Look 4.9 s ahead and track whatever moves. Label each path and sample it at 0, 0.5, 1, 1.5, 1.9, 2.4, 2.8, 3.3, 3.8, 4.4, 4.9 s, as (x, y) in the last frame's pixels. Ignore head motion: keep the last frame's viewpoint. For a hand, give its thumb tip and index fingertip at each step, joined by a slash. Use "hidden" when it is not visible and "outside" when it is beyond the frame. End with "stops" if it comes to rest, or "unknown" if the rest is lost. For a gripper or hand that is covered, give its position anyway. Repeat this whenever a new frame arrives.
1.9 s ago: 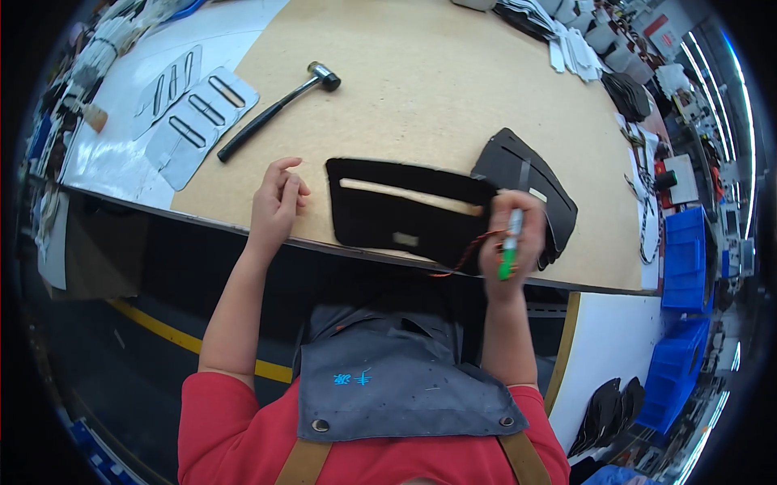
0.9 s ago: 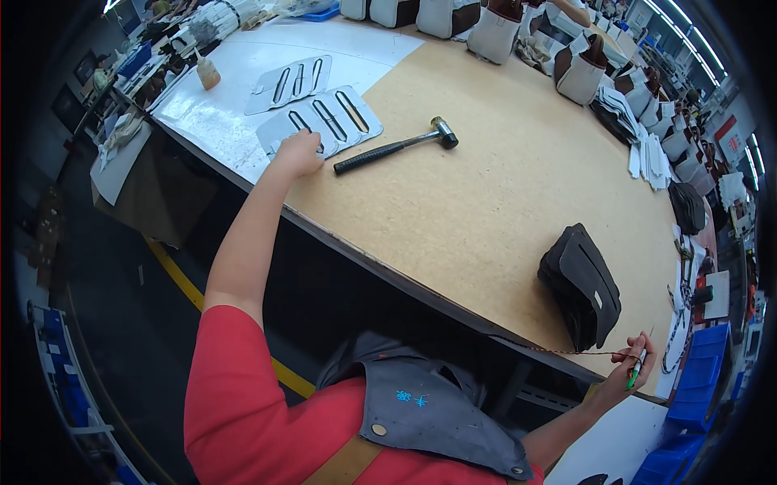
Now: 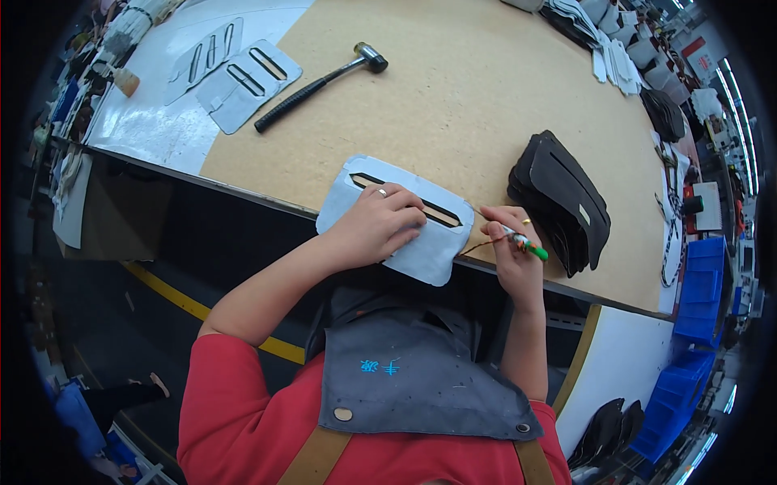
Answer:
black slotted leather panel with gray backing: (395, 218) (396, 219) (396, 218) (396, 219) (397, 217) (396, 215) (395, 215) (396, 216) (396, 216) (395, 218) (397, 147)
green-capped corded heat pen: (517, 239) (510, 215) (502, 249) (499, 269) (502, 266) (487, 270) (513, 237) (516, 239) (507, 238) (508, 277) (537, 271)
left hand: (414, 236)/(420, 223) (439, 247)/(447, 236) (436, 246)/(446, 236) (434, 246)/(438, 238) (432, 249)/(444, 240) (435, 248)/(448, 236) (435, 248)/(447, 237) (434, 246)/(452, 219) (432, 244)/(443, 240) (425, 233)/(439, 222) (363, 133)/(363, 136)
right hand: (490, 225)/(486, 209) (490, 213)/(481, 218) (475, 246)/(474, 240) (473, 258)/(476, 251) (474, 256)/(474, 251) (465, 252)/(468, 249) (487, 229)/(483, 233) (491, 228)/(487, 233) (478, 232)/(474, 233) (481, 262)/(486, 259) (514, 257)/(507, 247)

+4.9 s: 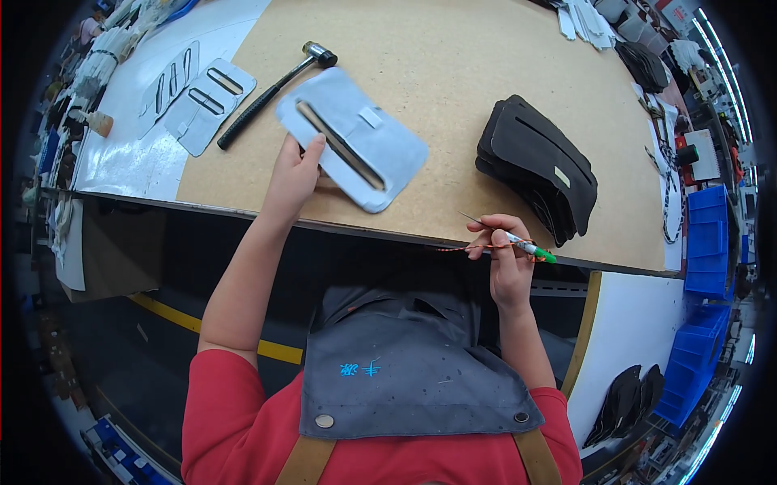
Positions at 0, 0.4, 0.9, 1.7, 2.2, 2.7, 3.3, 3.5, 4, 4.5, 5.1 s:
black slotted leather panel with gray backing: (353, 137) (350, 161) (356, 173) (359, 175) (358, 176) (359, 176) (361, 177) (359, 178) (360, 178) (369, 182) (355, 201)
green-capped corded heat pen: (520, 242) (486, 214) (467, 187) (445, 272) (456, 256) (470, 244) (467, 226) (481, 205) (448, 250) (439, 258) (459, 188)
left hand: (319, 130)/(322, 132) (374, 215)/(371, 213) (391, 229)/(393, 223) (395, 227)/(398, 222) (392, 228)/(399, 221) (392, 229)/(401, 218) (397, 232)/(404, 220) (394, 230)/(404, 220) (393, 232)/(408, 210) (324, 215)/(335, 181) (284, 164)/(286, 148)
right hand: (492, 231)/(484, 221) (461, 211)/(443, 209) (443, 190)/(433, 197) (426, 256)/(427, 248) (428, 243)/(433, 235) (435, 231)/(436, 226) (434, 221)/(435, 220) (450, 203)/(449, 208) (429, 232)/(425, 212) (424, 244)/(423, 229) (430, 169)/(431, 177)

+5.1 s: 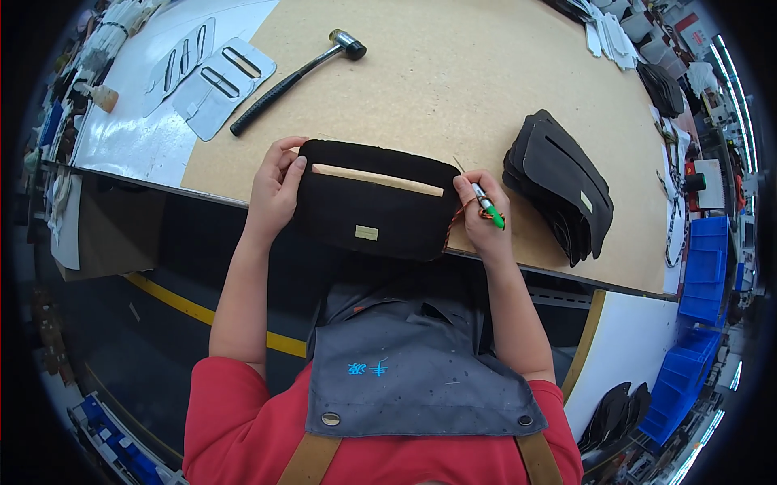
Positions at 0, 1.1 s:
black slotted leather panel with gray backing: (374, 201) (567, 178)
green-capped corded heat pen: (483, 200) (634, 240)
right hand: (457, 178)/(456, 186) (639, 216)/(629, 217)

